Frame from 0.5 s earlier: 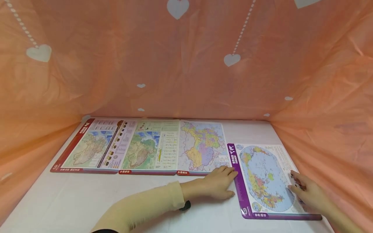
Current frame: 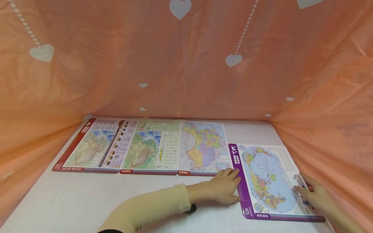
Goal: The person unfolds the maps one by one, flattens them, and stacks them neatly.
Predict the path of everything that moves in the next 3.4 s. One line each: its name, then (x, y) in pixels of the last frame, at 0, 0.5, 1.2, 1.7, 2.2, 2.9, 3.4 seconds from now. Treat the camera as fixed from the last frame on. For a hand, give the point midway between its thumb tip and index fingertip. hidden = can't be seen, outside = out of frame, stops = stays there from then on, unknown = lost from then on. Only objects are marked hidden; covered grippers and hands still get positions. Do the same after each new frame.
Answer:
purple-bordered folding world map: (272, 181) (273, 180) (276, 180) (280, 180) (283, 177) (283, 159) (271, 142)
left hand: (239, 189) (247, 187) (243, 169) (243, 167) (241, 165) (226, 148) (199, 138)
right hand: (296, 179) (302, 177) (306, 176) (307, 175) (315, 175) (323, 156) (328, 143)

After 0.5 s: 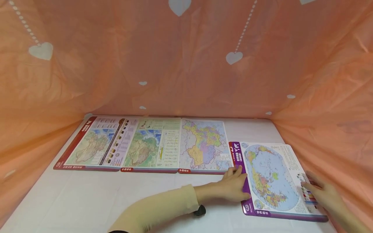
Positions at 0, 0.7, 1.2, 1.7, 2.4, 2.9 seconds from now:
purple-bordered folding world map: (273, 179) (276, 179) (280, 178) (284, 175) (283, 157) (271, 140)
left hand: (248, 186) (243, 167) (243, 165) (241, 163) (226, 146) (199, 136)
right hand: (303, 175) (307, 174) (308, 174) (315, 173) (323, 155) (330, 141)

